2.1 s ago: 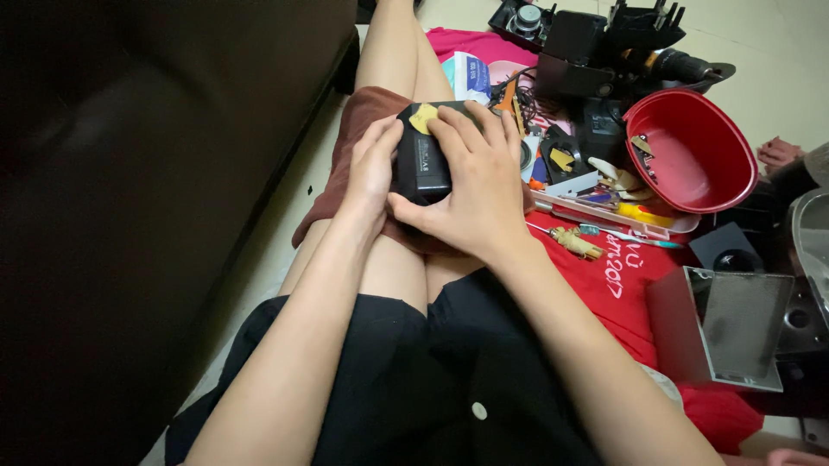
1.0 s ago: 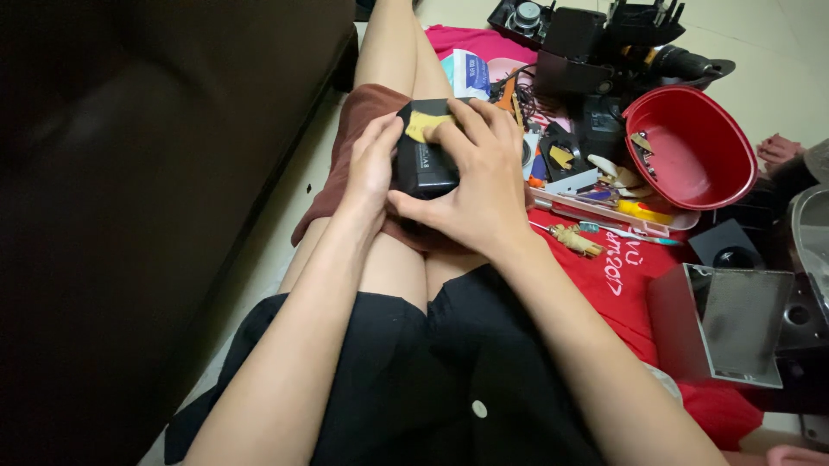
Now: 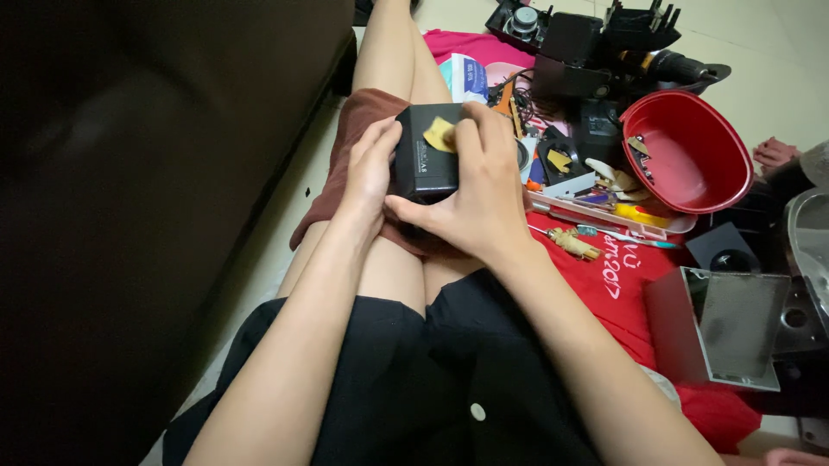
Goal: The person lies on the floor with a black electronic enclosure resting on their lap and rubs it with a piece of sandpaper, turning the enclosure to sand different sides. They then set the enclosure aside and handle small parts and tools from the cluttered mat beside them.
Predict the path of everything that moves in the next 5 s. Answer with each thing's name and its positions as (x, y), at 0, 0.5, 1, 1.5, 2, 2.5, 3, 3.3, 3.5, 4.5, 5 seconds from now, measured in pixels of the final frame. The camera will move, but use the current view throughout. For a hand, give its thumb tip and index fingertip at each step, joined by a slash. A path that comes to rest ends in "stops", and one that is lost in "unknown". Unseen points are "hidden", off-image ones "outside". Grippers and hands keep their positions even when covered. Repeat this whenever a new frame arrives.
black plastic speaker enclosure: (434, 159) (433, 158) (433, 165) (432, 164) (477, 153) (453, 154) (447, 156) (437, 155) (431, 145) (432, 137) (427, 142)
yellow sandpaper piece: (440, 135) (446, 138) (413, 147) (423, 147) (472, 137) (519, 127) (509, 125) (441, 136) (438, 132) (449, 103) (436, 100)
left hand: (394, 128)/(410, 119) (393, 127)/(408, 117) (392, 128)/(405, 119) (392, 126)/(410, 117) (428, 131)/(409, 105) (475, 213)/(378, 82) (474, 200)/(379, 96) (464, 203)/(403, 97) (458, 205)/(397, 97) (455, 197)/(402, 96) (454, 194)/(405, 95)
right hand: (391, 199)/(449, 138) (392, 196)/(459, 137) (391, 202)/(417, 156) (392, 199)/(433, 147) (485, 130)/(513, 109) (524, 135)/(487, 125) (512, 137)/(506, 122) (450, 158)/(449, 140) (434, 148)/(448, 135) (409, 146)/(450, 112) (410, 148)/(423, 104)

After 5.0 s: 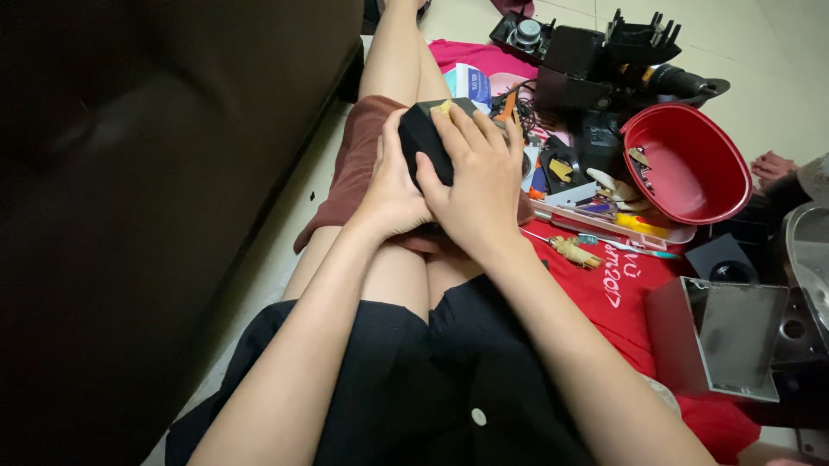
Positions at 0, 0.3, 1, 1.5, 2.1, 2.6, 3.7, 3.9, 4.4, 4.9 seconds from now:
yellow sandpaper piece: (444, 109) (437, 114) (441, 118) (439, 118) (444, 124) (433, 137) (404, 101) (419, 106) (454, 117) (487, 128)
left hand: (460, 200)/(413, 103) (460, 200)/(413, 103) (457, 202)/(413, 104) (454, 203)/(412, 107) (454, 204)/(412, 105) (454, 206)/(409, 109) (463, 210)/(408, 109) (475, 216)/(407, 108) (476, 219)/(415, 104) (470, 209)/(412, 104)
right hand: (418, 155)/(432, 112) (419, 156)/(429, 119) (424, 157)/(442, 108) (421, 156)/(438, 123) (423, 157)/(444, 128) (419, 155)/(432, 141) (381, 144)/(408, 101) (391, 124)/(421, 99) (403, 130)/(460, 128) (427, 171)/(493, 158)

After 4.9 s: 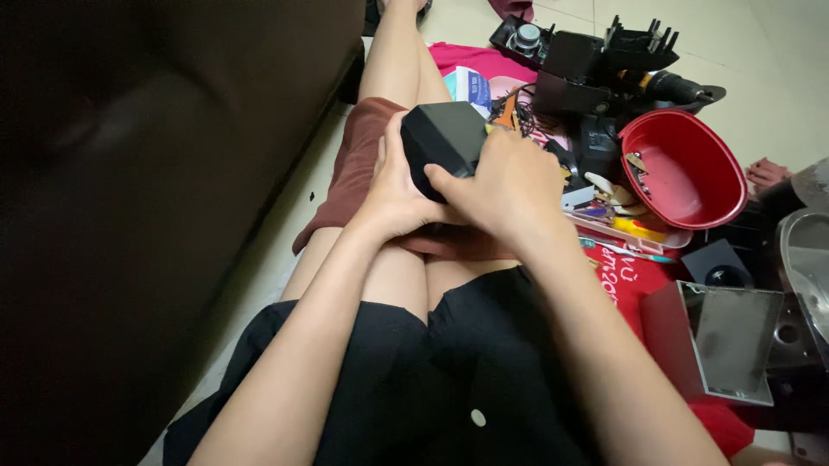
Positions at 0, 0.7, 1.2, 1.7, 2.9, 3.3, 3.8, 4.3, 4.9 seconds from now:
black plastic speaker enclosure: (447, 153) (440, 146) (448, 150) (447, 152) (454, 151) (452, 145) (445, 145) (430, 144) (425, 148)
yellow sandpaper piece: (490, 128) (452, 101) (456, 127) (444, 124) (473, 118) (482, 120) (476, 138) (434, 93) (429, 120)
left hand: (471, 209)/(414, 103) (473, 213)/(411, 102) (453, 209)/(410, 106) (454, 207)/(411, 106) (467, 231)/(407, 112) (457, 219)/(412, 96) (453, 214)/(399, 105) (466, 222)/(403, 109) (458, 217)/(397, 121)
right hand: (430, 170)/(494, 158) (410, 166)/(454, 120) (424, 164)/(454, 135) (427, 165)/(445, 130) (458, 142)/(477, 129) (472, 138)/(482, 132) (463, 160)/(468, 142) (412, 136)/(427, 99) (417, 146)/(420, 90)

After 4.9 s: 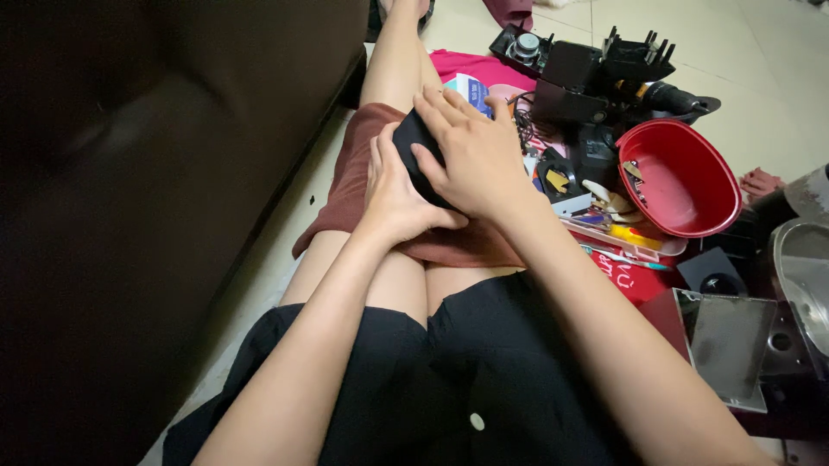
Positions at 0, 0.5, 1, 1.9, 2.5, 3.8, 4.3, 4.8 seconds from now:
black plastic speaker enclosure: (427, 149) (450, 133) (437, 141) (435, 162) (441, 135) (452, 145) stops
yellow sandpaper piece: (432, 121) (428, 143) (458, 121) (424, 94) (423, 151) (431, 177) (445, 176) (432, 182)
left hand: (460, 217)/(400, 123) (432, 192)/(404, 120) (442, 204)/(405, 120) (464, 218)/(411, 121) (447, 205)/(402, 123) (453, 215)/(409, 101) stops
right hand: (420, 147)/(423, 92) (417, 176)/(412, 149) (441, 160)/(447, 118) (427, 114)/(430, 96) (421, 160)/(421, 159) (443, 162)/(496, 137) (461, 162)/(495, 141) (436, 168)/(494, 136)

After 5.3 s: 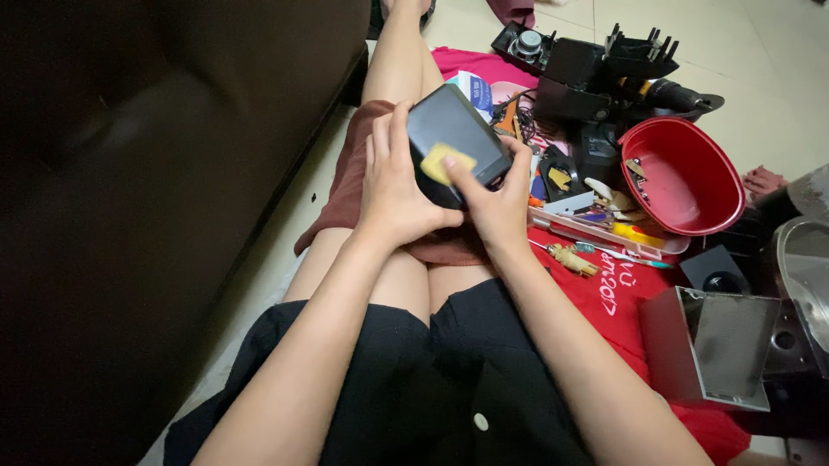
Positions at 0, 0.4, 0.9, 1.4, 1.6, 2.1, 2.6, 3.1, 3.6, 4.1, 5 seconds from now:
black plastic speaker enclosure: (456, 142) (448, 139) (439, 141) (447, 142) (442, 144) (445, 150) (442, 159) (448, 163) stops
yellow sandpaper piece: (446, 163) (426, 168) (416, 132) (423, 130) (428, 130) (433, 129) (440, 126) (446, 133) (450, 123) (451, 119) (438, 152)
left hand: (454, 216)/(413, 99) (454, 207)/(405, 105) (469, 211)/(393, 107) (452, 216)/(394, 99) (454, 219)/(406, 105) (456, 223)/(411, 111) (468, 233)/(415, 115) (464, 236)/(415, 116) (464, 237)/(421, 119) (466, 240)/(425, 118) (466, 238)/(418, 118)
right hand: (446, 158)/(499, 135) (416, 169)/(491, 112) (399, 125)/(442, 74) (428, 110)/(441, 83) (410, 116)/(439, 88) (421, 116)/(441, 92) (419, 113)/(443, 98) (437, 116)/(444, 95) (456, 103)/(453, 102) (444, 98)/(460, 102) (423, 151)/(447, 96)

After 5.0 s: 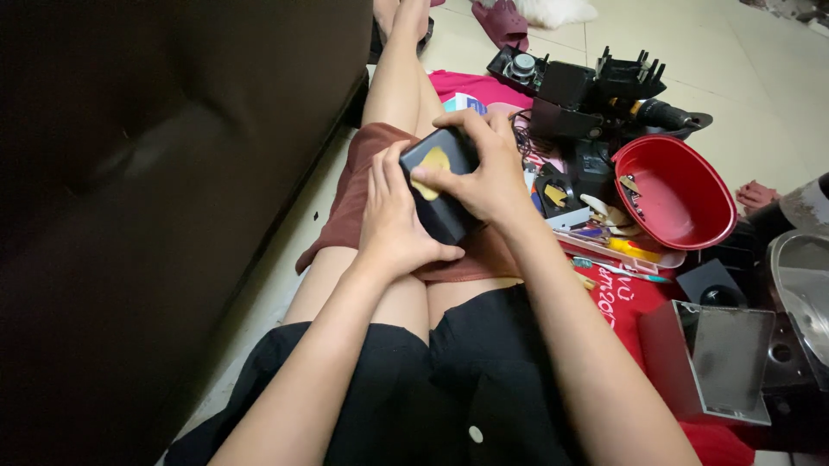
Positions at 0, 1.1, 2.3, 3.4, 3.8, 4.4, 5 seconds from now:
black plastic speaker enclosure: (446, 186) (448, 181) (449, 189) (437, 165) (444, 183) (458, 181) (607, 243)
yellow sandpaper piece: (430, 173) (452, 203) (447, 178) (497, 165) (511, 166) (535, 172) (668, 210)
left hand: (460, 255)/(410, 141) (460, 255)/(411, 141) (460, 260)/(414, 144) (468, 227)/(395, 145) (462, 211)/(409, 167) (485, 215)/(419, 166) (607, 206)/(593, 232)
right hand: (416, 173)/(437, 120) (433, 214)/(436, 122) (430, 179)/(441, 124) (499, 152)/(493, 133) (522, 157)/(517, 127) (542, 176)/(506, 171) (688, 210)/(666, 197)

